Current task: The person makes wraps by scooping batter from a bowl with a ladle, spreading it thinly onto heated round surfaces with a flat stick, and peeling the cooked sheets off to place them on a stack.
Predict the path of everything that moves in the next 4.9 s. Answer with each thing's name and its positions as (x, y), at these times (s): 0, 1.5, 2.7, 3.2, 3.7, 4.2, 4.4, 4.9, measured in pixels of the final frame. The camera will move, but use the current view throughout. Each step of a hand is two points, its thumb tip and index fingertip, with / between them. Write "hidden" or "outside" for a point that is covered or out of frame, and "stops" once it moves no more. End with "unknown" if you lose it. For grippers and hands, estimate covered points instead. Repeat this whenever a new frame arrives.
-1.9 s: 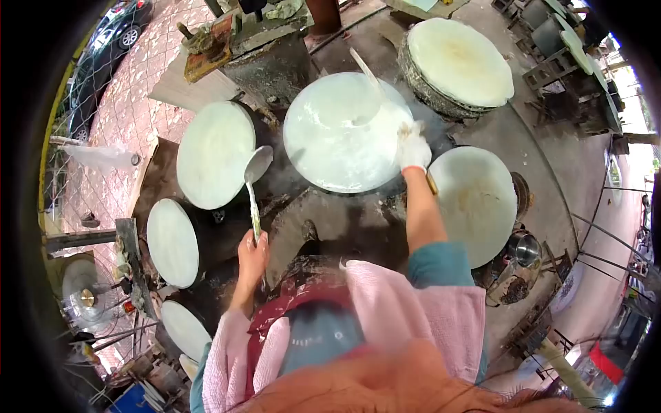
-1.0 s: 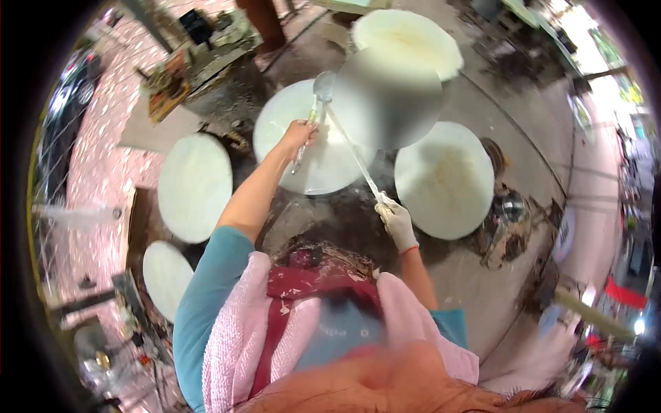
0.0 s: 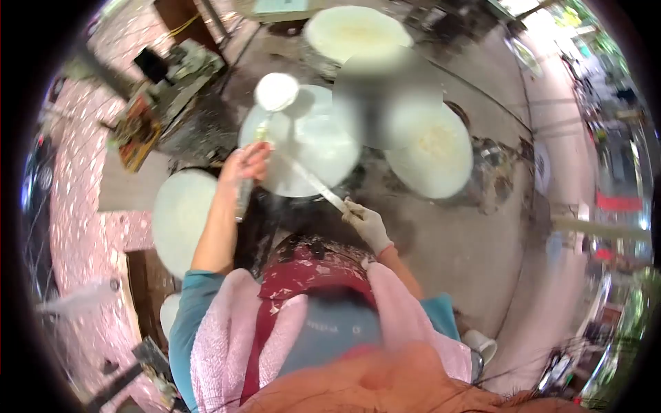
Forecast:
metal ladle: (262, 132) (399, 158) (266, 115) (408, 109) (452, 139) (420, 134) (403, 159) (393, 172)
long flat wooden stick: (318, 186) (457, 82) (334, 56) (421, 59) (477, 143) (456, 141) (454, 143) (437, 140)
thin round cooked wrap: (431, 151) (442, 144) (355, 35) stops
left hand: (256, 143)/(266, 148) (390, 174)/(408, 171) (269, 127)/(283, 133) (414, 119)/(420, 132) (452, 154)/(445, 147) (430, 160)/(425, 159) (410, 184)/(405, 187) (407, 195)/(407, 199)
right hand: (351, 212)/(352, 202) (484, 135)/(482, 121) (371, 52)/(367, 50) (441, 96)/(443, 84) (485, 182)/(489, 173) (470, 174)/(467, 170) (463, 178)/(458, 174) (456, 169)/(451, 165)

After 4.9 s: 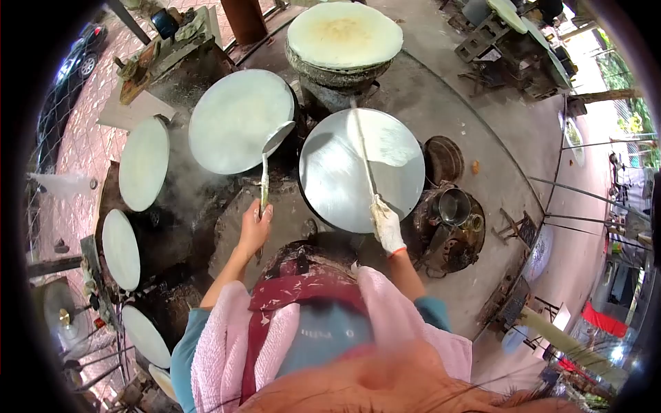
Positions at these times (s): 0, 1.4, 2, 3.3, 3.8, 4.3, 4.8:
metal ladle: (264, 178) (266, 216) (299, 217) (247, 266) (275, 271) (280, 279) (339, 228)
long flat wooden stick: (367, 165) (370, 163) (371, 197) (392, 200) (396, 218) (405, 147) (424, 220)
left hand: (270, 207)/(269, 212) (279, 237)/(275, 244) (293, 247)/(286, 244) (264, 288)/(265, 291) (292, 293)/(293, 297) (298, 299)/(299, 302) (345, 245)/(343, 249)
right hand: (376, 207)/(374, 200) (409, 181)/(403, 176) (415, 212)/(408, 209) (393, 230)/(391, 235) (403, 236)/(401, 236) (415, 172)/(420, 168) (423, 246)/(421, 239)

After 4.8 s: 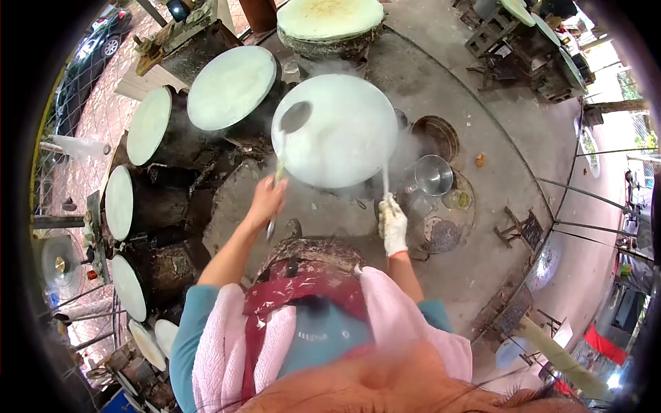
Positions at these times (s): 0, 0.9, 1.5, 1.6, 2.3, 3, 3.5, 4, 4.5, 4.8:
metal ladle: (281, 163) (310, 149) (164, 212) (142, 245) (114, 275) (92, 217) (93, 226) (92, 213) (99, 189) (110, 183)
long flat wooden stick: (386, 176) (333, 158) (326, 193) (233, 193) (169, 123) (151, 95) (107, 104) (97, 82) outside (250, 1)
thin round cooked wrap: (149, 125) (149, 125) (149, 125) (149, 125) (149, 125) (149, 125) (128, 132) (101, 133) (182, 8) outside
left hand: (285, 180)/(285, 186) (315, 152)/(315, 156) (167, 217)/(171, 220) (146, 249)/(149, 251) (116, 281)/(118, 278) (93, 227)/(93, 219) (94, 233)/(94, 226) (93, 220)/(95, 216) (98, 196)/(101, 191) (109, 195)/(112, 186)
right hand: (384, 204)/(384, 197) (335, 203)/(331, 205) (325, 213)/(329, 204) (267, 223)/(270, 212) (181, 142)/(187, 128) (159, 95)/(165, 90) (124, 109)/(124, 104) (105, 102)/(107, 96) outside outside

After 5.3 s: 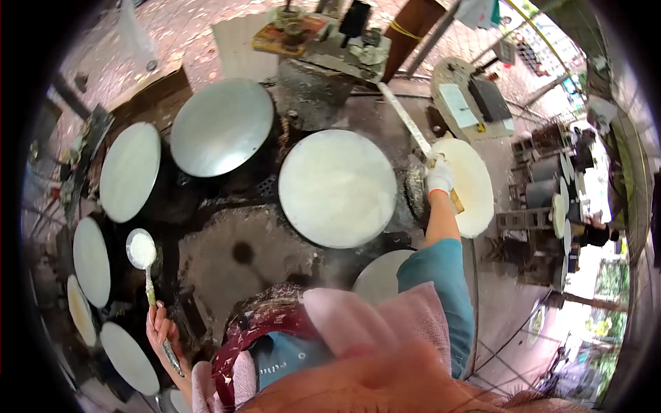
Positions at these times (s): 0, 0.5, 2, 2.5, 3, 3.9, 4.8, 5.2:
metal ladle: (150, 291) (164, 406) outside outside (150, 348) (201, 114) (137, 144) (134, 159)
long flat wooden stick: (417, 136) (254, 204) (196, 401) (150, 352) (215, 266) (246, 128) (219, 115) (214, 114)
left hand: (150, 312)/(156, 308) (169, 408)/(170, 405) outside outside (150, 355)/(160, 358) (203, 120)/(201, 119) (140, 159)/(140, 162) (140, 172)/(140, 177)
right hand: (432, 166)/(439, 158) (251, 240)/(254, 227) (211, 390)/(206, 386) (183, 365)/(177, 352) (247, 307)/(247, 293) (238, 163)/(250, 160) (230, 139)/(232, 146) (231, 130)/(233, 134)

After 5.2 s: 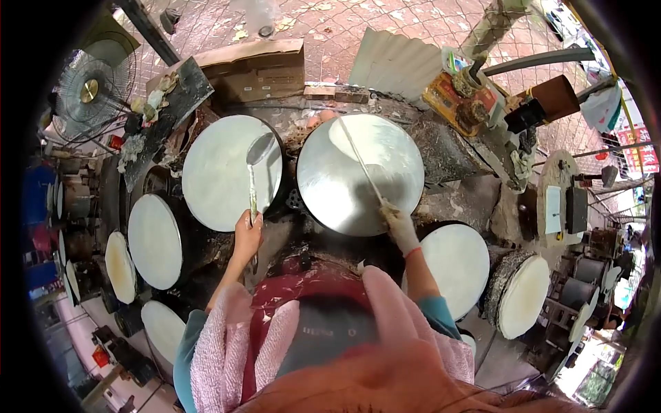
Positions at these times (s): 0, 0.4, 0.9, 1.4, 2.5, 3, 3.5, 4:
metal ladle: (252, 194) (255, 203) (256, 215) (287, 170) (213, 216) (234, 236) (264, 248) (266, 246)
long flat wooden stick: (366, 170) (365, 172) (368, 172) (381, 163) (342, 217) (375, 210) (379, 228) (403, 160)
left hand: (260, 215)/(259, 221) (265, 223)/(264, 228) (265, 232)/(261, 236) (283, 191)/(276, 190) (214, 239)/(214, 237) (241, 259)/(241, 262) (271, 272)/(269, 275) (272, 274)/(272, 275)
right hand: (385, 207)/(381, 204) (396, 206)/(393, 202) (409, 200)/(405, 195) (412, 189)/(408, 184) (328, 233)/(330, 239) (369, 237)/(367, 243) (381, 249)/(384, 245) (412, 175)/(424, 171)

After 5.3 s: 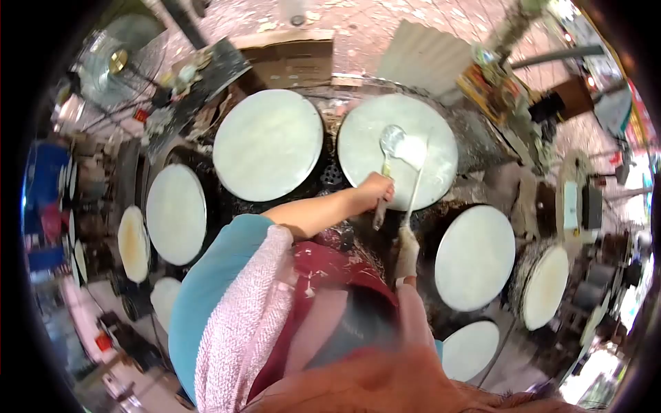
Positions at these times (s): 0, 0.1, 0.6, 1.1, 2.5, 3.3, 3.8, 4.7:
metal ladle: (386, 169) (389, 174) (322, 183) (173, 307) (202, 408) (169, 379) (157, 364) (155, 366)
long flat wooden stick: (415, 191) (397, 204) (399, 192) (243, 227) (134, 348) (110, 306) (143, 281) (171, 309)
thin round cooked wrap: (165, 301) (165, 301) (165, 301) (165, 301) (160, 360) (107, 307) (116, 282) (118, 325)
left hand: (391, 180)/(391, 185) (397, 187)/(397, 190) (319, 193)/(330, 203) (178, 313)/(186, 315) (207, 412)/(205, 406) (173, 384)/(174, 377) (161, 368)/(162, 363) (162, 364)/(161, 368)
right hand: (404, 223)/(399, 227) (392, 219)/(388, 224) (415, 230)/(416, 221) (281, 255)/(283, 238) (144, 332)/(139, 329) (101, 282)/(99, 288) (141, 261)/(135, 262) (188, 319)/(190, 308)

